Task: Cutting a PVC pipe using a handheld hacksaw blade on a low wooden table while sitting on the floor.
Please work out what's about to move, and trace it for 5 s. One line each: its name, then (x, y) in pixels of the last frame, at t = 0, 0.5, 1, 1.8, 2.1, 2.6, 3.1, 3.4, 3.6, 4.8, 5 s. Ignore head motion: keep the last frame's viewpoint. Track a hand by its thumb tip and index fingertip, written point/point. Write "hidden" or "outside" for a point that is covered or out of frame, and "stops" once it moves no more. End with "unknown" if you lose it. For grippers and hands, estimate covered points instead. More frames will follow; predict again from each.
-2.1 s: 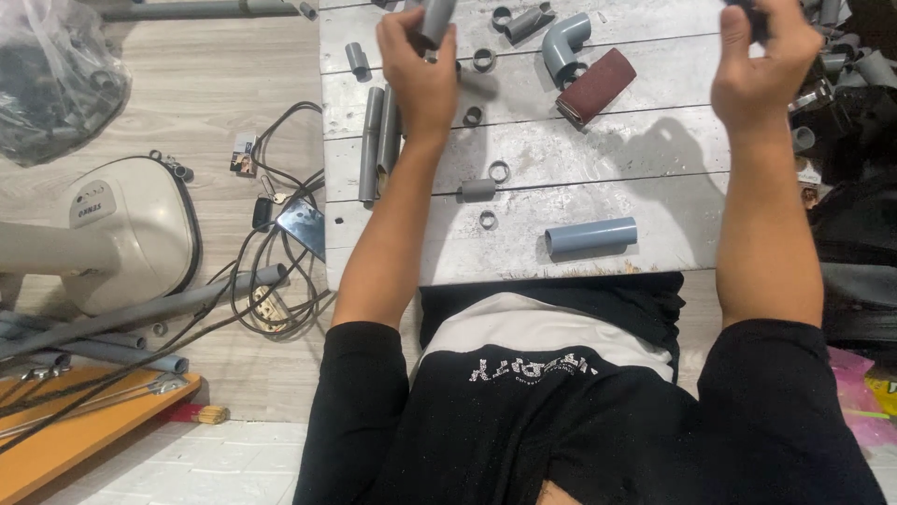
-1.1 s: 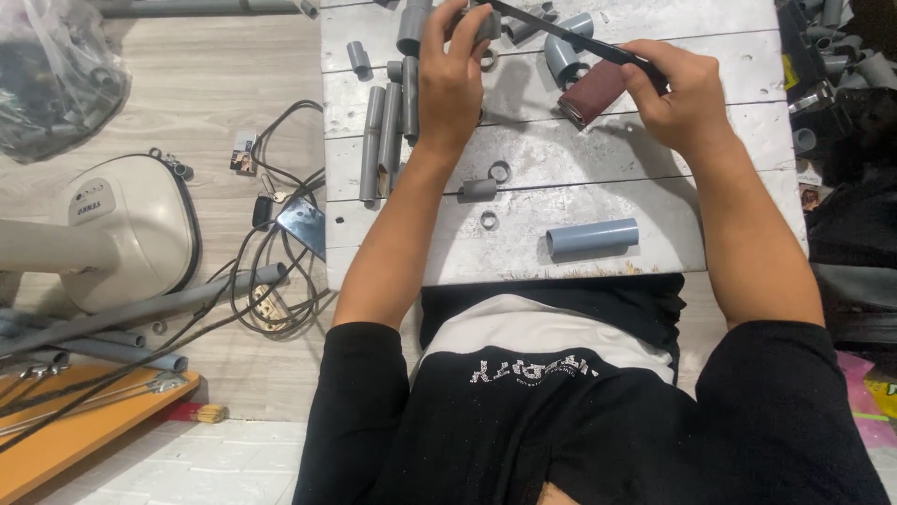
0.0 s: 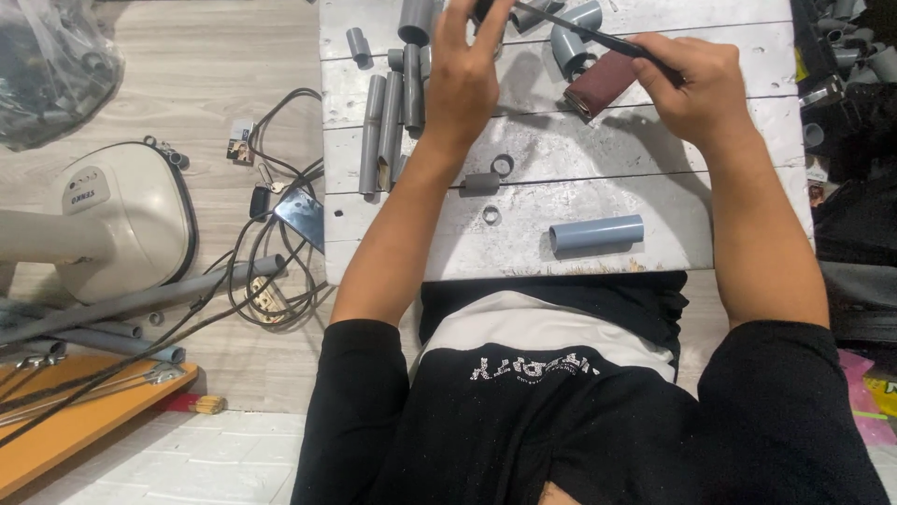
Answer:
hacksaw blade with black handle: (591, 34) (589, 34) (586, 37) (572, 35) (569, 32) stops
gray PVC elbow pipe assembly: (485, 10) (483, 11) (483, 10) (498, 13) (497, 16) (503, 19) (512, 24) (487, 19) (524, 28) (512, 25) (509, 25)
left hand: (480, 46)/outside (486, 36)/outside (494, 37)/outside (491, 41)/(530, 3) (493, 39)/(527, 13) (500, 43)/(542, 20) (501, 53)/(546, 26) (496, 44)/(522, 12) (520, 47)/(555, 32) (519, 39)/(526, 21) (511, 46)/(516, 10)
right hand: (634, 62)/(626, 38) (630, 64)/(625, 40) (630, 68)/(620, 47) (618, 73)/(606, 60) (622, 78)/(608, 64) (623, 77)/(613, 68) (616, 81)/(610, 79) (619, 80)/(615, 72) (611, 83)/(603, 71) stops

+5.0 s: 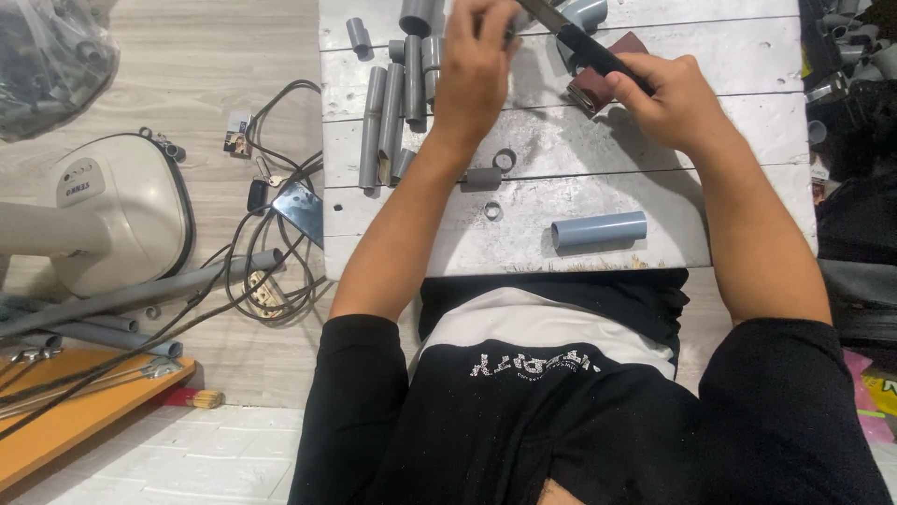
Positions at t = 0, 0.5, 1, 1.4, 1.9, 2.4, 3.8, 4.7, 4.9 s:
hacksaw blade with black handle: (566, 31) (559, 30) (564, 27) (601, 13) (660, 18) (611, 38) (568, 32) (596, 23) (599, 23)
gray PVC elbow pipe assembly: (510, 20) (507, 17) (517, 17) (551, 26) (524, 13) (516, 21) stops
left hand: (511, 41)/(517, 4) (517, 36)/(523, 11) (528, 38)/(510, 8) (561, 62)/(539, 40) (515, 32)/(505, 34) (483, 15)/(526, 36) (491, 16)/(524, 36) (493, 12)/outside (493, 14)/(516, 5)
right hand: (613, 81)/(604, 71) (603, 83)/(594, 74) (604, 81)/(594, 63) (629, 67)/(621, 45) (658, 47)/(663, 24) (632, 68)/(634, 39) (620, 69)/(628, 57) (649, 54)/(651, 41) (654, 51)/(652, 42)

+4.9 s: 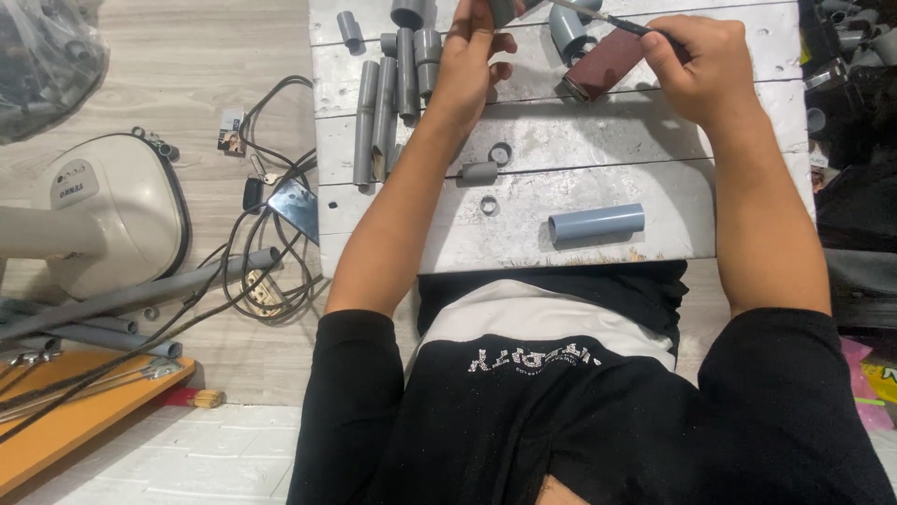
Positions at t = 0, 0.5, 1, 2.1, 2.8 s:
hacksaw blade with black handle: (591, 14) (593, 20) (592, 16) (646, 7) (618, 2)
gray PVC elbow pipe assembly: (503, 10) (518, 14) (489, 10) (521, 64) (521, 64)
left hand: (484, 5)/outside (491, 11)/(527, 9) (469, 9)/(499, 7) (496, 44)/(477, 16) (314, 239)/(298, 221)
right hand: (647, 41)/(645, 32) (633, 41)/(630, 37) (634, 42)/(633, 35) (667, 21)/(653, 39) (632, 13)/(627, 28)

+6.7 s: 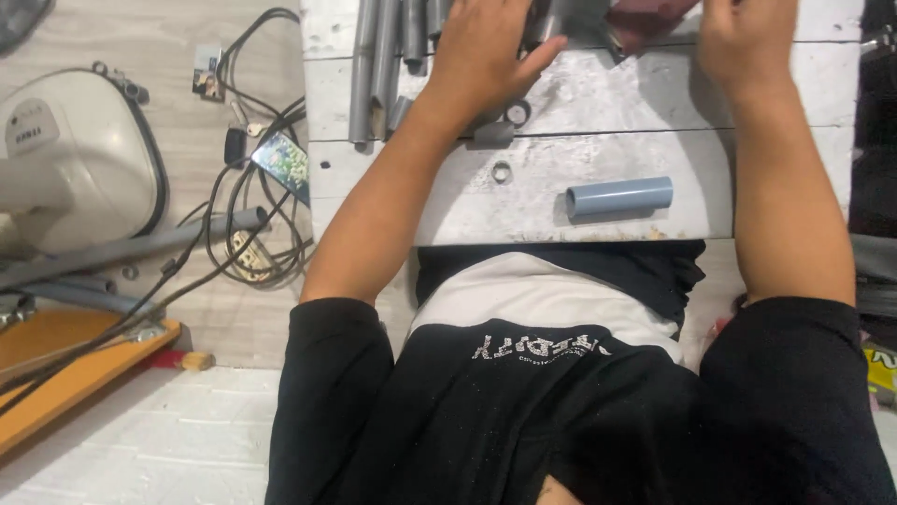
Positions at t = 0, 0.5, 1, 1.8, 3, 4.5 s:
gray PVC elbow pipe assembly: (563, 17) (551, 18) (538, 7) outside outside outside
left hand: (559, 40)/outside (554, 58)/outside (558, 44)/outside outside outside (545, 8)/(549, 4)

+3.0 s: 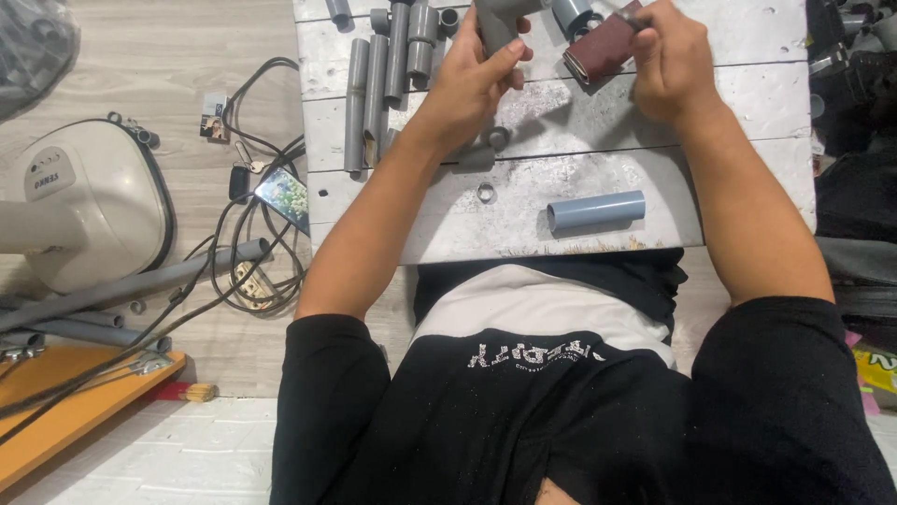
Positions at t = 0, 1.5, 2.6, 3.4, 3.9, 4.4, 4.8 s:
hacksaw blade with black handle: (614, 10) (537, 29) (525, 38) (507, 49) (538, 29) (511, 48) (500, 51)
gray PVC elbow pipe assembly: (502, 17) (498, 2) (505, 12) (521, 33) (478, 1) (499, 20) (506, 28)
left hand: (519, 50)/outside (504, 61)/(508, 56) (517, 67)/(516, 63) (539, 88)/(537, 47) (494, 58)/(488, 51) (506, 77)/(497, 77) (515, 86)/(504, 89)
right hand: (639, 31)/(630, 32) (612, 36)/(619, 35) (600, 46)/(603, 36) (585, 59)/(598, 56) (612, 40)/(631, 37) (591, 59)/(605, 43) (575, 69)/(596, 57)

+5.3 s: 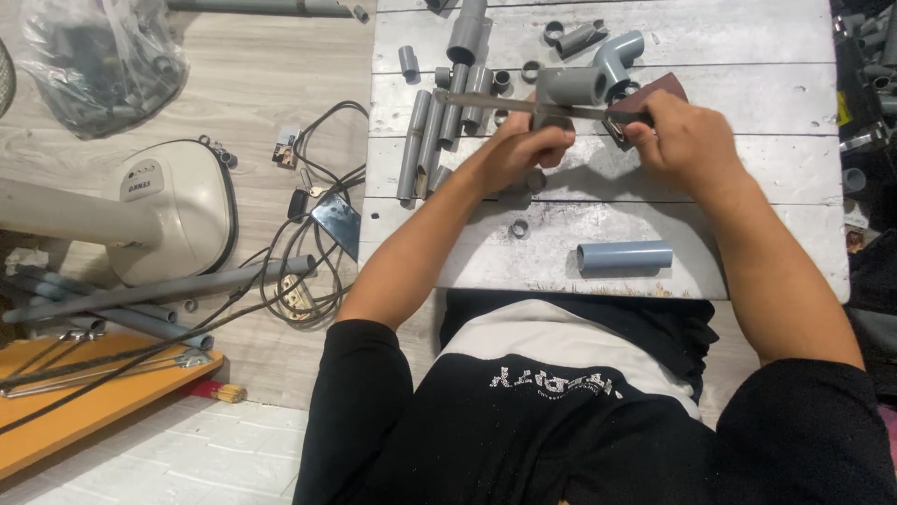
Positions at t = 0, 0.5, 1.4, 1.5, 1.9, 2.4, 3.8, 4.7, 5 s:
hacksaw blade with black handle: (554, 109) (587, 82) (548, 106) (570, 104) (553, 116) (560, 113) (574, 100) stops
gray PVC elbow pipe assembly: (566, 90) (528, 49) (570, 89) (557, 82) (570, 97) (578, 94) (555, 78) stops
left hand: (567, 134)/(557, 139) (539, 101)/(541, 81) (570, 135)/(579, 108) (562, 125)/(562, 118) (565, 131)/(569, 115) (577, 140)/(587, 101) (560, 126)/(555, 132) (556, 130)/(567, 99) (556, 130)/(567, 91)
right hand: (625, 123)/(646, 117) (661, 96)/(671, 94) (614, 123)/(634, 122) (632, 113)/(646, 112) (634, 113)/(645, 109) (622, 122)/(634, 115) (641, 108)/(657, 102) (641, 108)/(653, 105) (640, 108)/(655, 109)

